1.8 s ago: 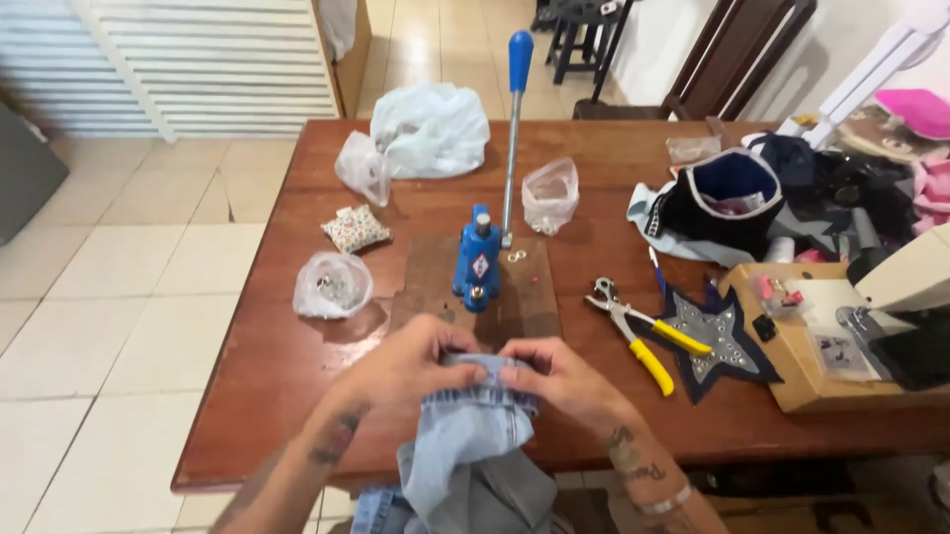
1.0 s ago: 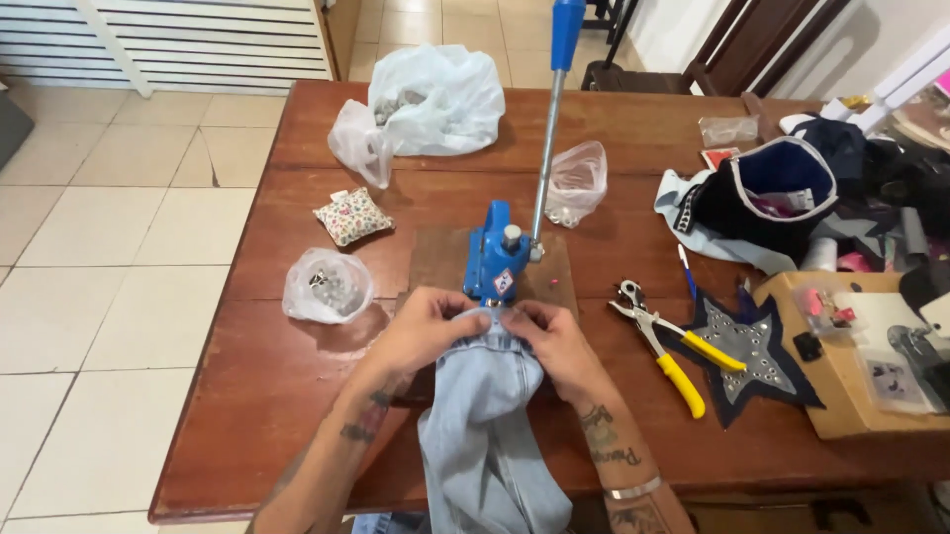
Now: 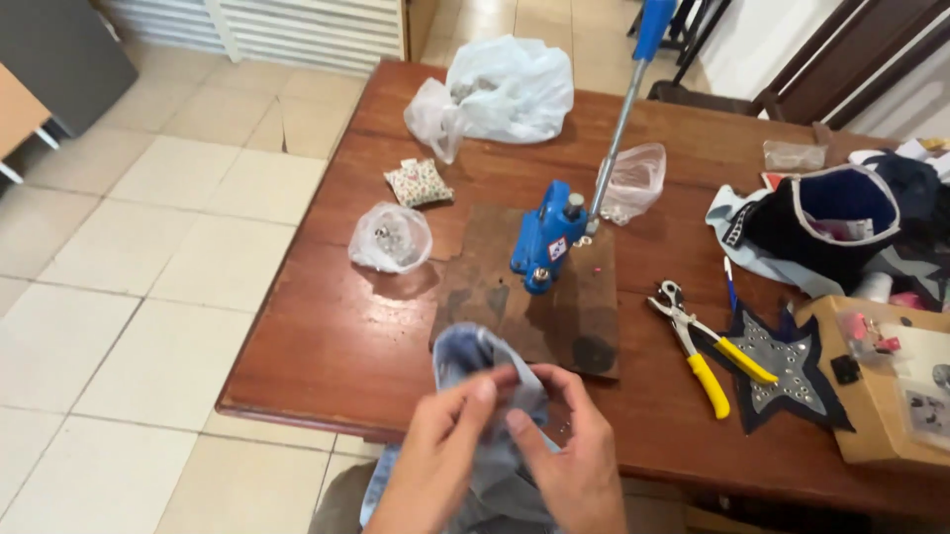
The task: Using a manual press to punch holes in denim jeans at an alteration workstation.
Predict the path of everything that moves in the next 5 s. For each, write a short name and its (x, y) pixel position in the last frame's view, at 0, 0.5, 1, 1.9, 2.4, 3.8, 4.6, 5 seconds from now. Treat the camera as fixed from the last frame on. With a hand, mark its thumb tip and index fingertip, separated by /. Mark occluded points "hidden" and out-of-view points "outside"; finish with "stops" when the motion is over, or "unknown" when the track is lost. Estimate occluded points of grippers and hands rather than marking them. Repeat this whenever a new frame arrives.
light blue denim jeans: (487, 438) (491, 506) (514, 456) (527, 380) (527, 379) (531, 372) stops
left hand: (490, 384)/(523, 373) (516, 410)/(521, 394) (523, 368)/(521, 379) (529, 270)/(523, 285) (527, 276)/(521, 294) (548, 292)/(545, 274) stops
right hand: (511, 414)/(525, 375) (554, 409)/(537, 405) (544, 365)/(534, 381) (551, 272)/(549, 294) (545, 271)/(548, 298) (540, 269)/(540, 288) (597, 247)/(608, 238) (606, 249)/(618, 237)

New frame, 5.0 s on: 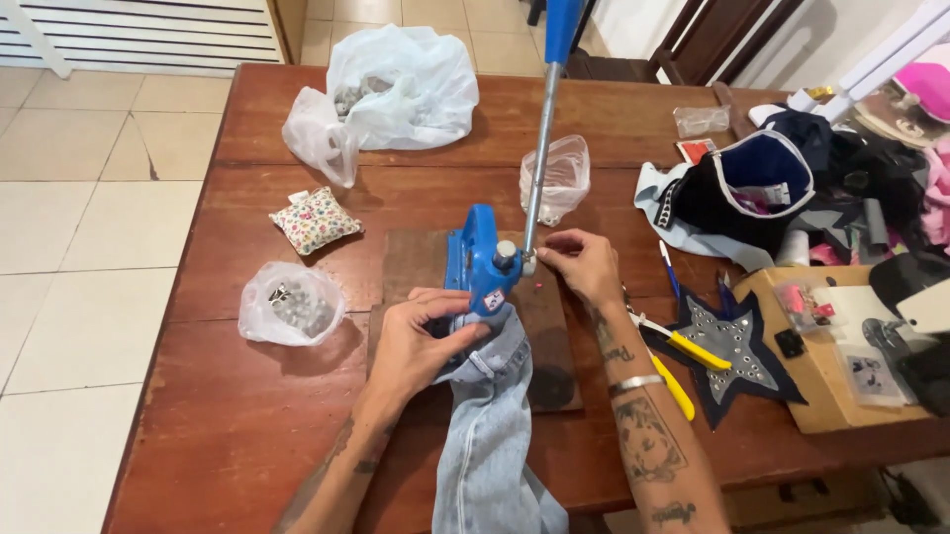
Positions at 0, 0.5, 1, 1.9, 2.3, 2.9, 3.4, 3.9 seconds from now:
small metal washer: (540, 252) (536, 273) (490, 318) (471, 327) hidden hidden hidden hidden
left hand: (486, 330)/(475, 308) (482, 333)/(471, 310) (482, 331)/(473, 308) (483, 333)/(476, 307) (481, 336)/(473, 304) (484, 335)/(474, 297) (484, 336)/(475, 297) (448, 257)/(435, 221)
right hand: (538, 252)/(548, 235) (539, 281)/(538, 265) (491, 318)/(496, 301) (475, 323)/(473, 317) (471, 323)/(477, 319) (476, 329)/(487, 322) (474, 323)/(485, 318) (474, 324)/(500, 320)

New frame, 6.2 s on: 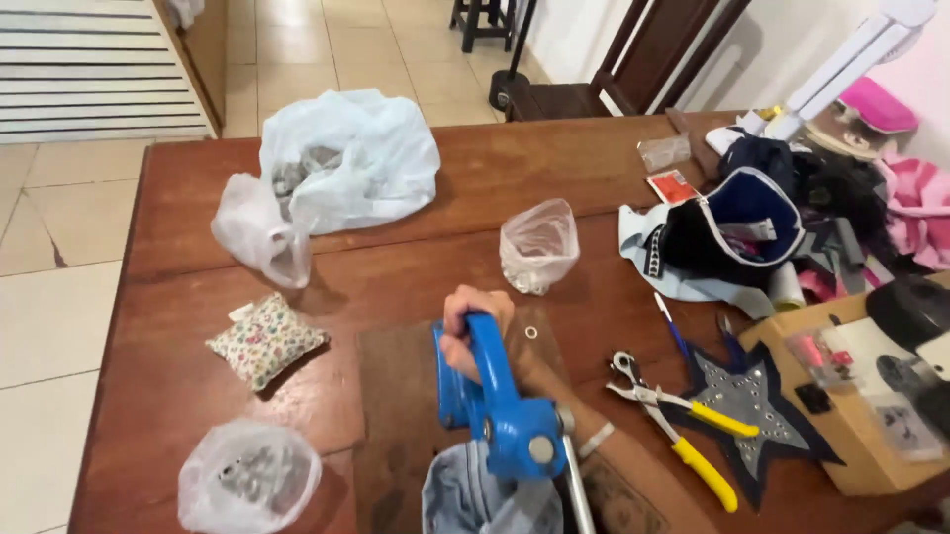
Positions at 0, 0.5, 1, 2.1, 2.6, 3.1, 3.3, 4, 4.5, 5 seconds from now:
light blue denim jeans: (487, 497) (487, 497) (487, 497) outside outside hidden hidden outside outside outside
blue-handled press lever: hidden hidden (533, 504) outside stops
right hand: (438, 340)/(459, 335) (440, 337)/(461, 330) (437, 345)/(448, 307) (521, 478)/(494, 487) outside unknown

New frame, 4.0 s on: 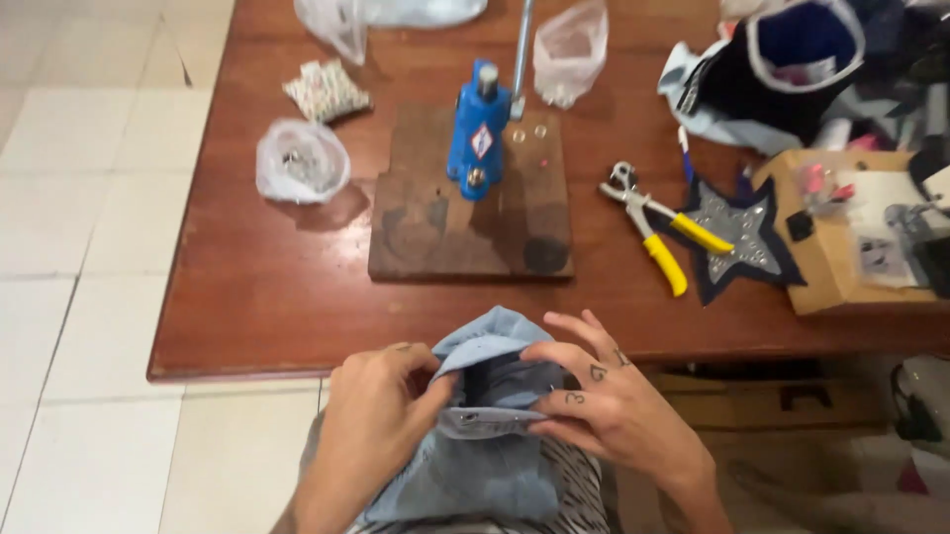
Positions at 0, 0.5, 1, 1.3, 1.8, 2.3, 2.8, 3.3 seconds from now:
left hand: (457, 381)/(441, 393) (420, 410)/(423, 439) (455, 418)/(475, 400) (488, 429)/(479, 426) (495, 382)/(497, 396) (489, 382)/(497, 392) (501, 379)/(514, 382) (514, 390)/(522, 397)
right hand: (528, 442)/(547, 423) (533, 374)/(527, 369) (522, 417)/(512, 403) (502, 413)/(498, 403) (510, 372)/(502, 380) (507, 372)/(503, 380) (521, 371)/(506, 357) (522, 378)/(523, 375)

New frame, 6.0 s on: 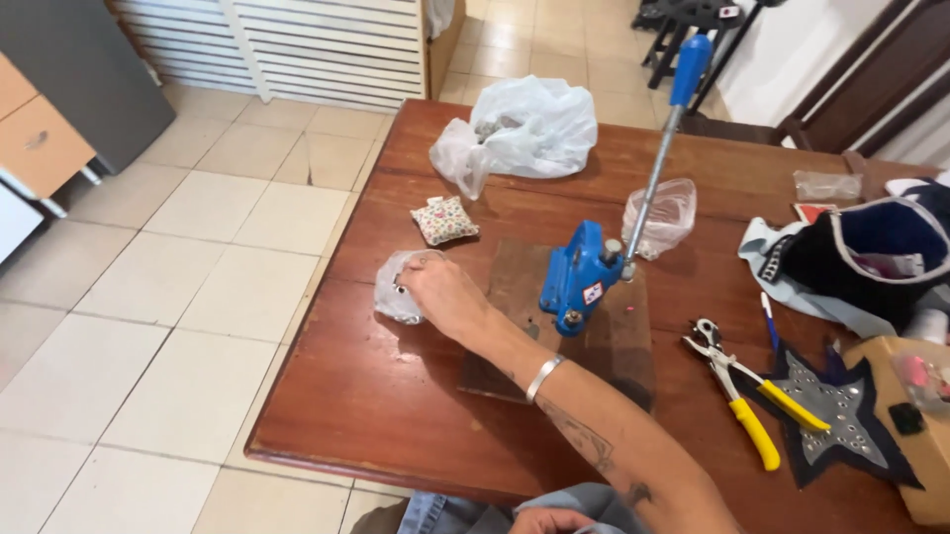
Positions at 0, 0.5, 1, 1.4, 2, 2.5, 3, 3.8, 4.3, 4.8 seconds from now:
light blue denim jeans: hidden (524, 521) (546, 533) outside outside outside outside outside (563, 477) (557, 430)
silver metal eyelet: hidden hidden (411, 312) (555, 351) (578, 331) (584, 344) (572, 321) (572, 321) (572, 321) hidden
right hand: (404, 282)/(405, 292) (392, 280)/(390, 287) (424, 323)/(421, 320) (556, 393)/(554, 381) (572, 335)/(574, 326) (584, 353)/(603, 338) (599, 366)/(605, 348) (607, 469)/(596, 492) (581, 368)/(578, 377) (581, 314)/(579, 319)

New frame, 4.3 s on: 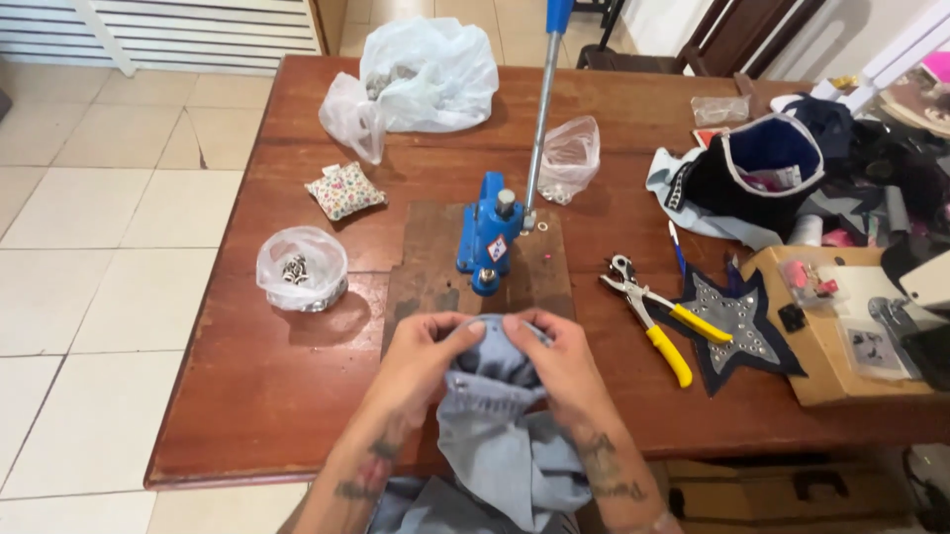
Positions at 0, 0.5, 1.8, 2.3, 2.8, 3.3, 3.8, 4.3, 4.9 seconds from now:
light blue denim jeans: (497, 430) (489, 385) (490, 387) (492, 391) (494, 395) (492, 392) (496, 400) (501, 388) (494, 401)
small metal washer: (542, 227) (542, 227) (542, 227) (542, 227) (542, 227) (542, 227) (542, 227) (553, 224) (496, 277)
left hand: (487, 326)/(494, 333) (478, 271)/(476, 276) (499, 287)/(492, 274) (500, 283)/(495, 267) stops
right hand: (504, 320)/(502, 330) (499, 266)/(498, 272) (500, 275)/(503, 280) (501, 277)/(516, 276) (503, 279)/(514, 277) (502, 277)/(516, 275) (505, 274)/(509, 273) (550, 225)/(567, 214) (505, 275)/(507, 274)

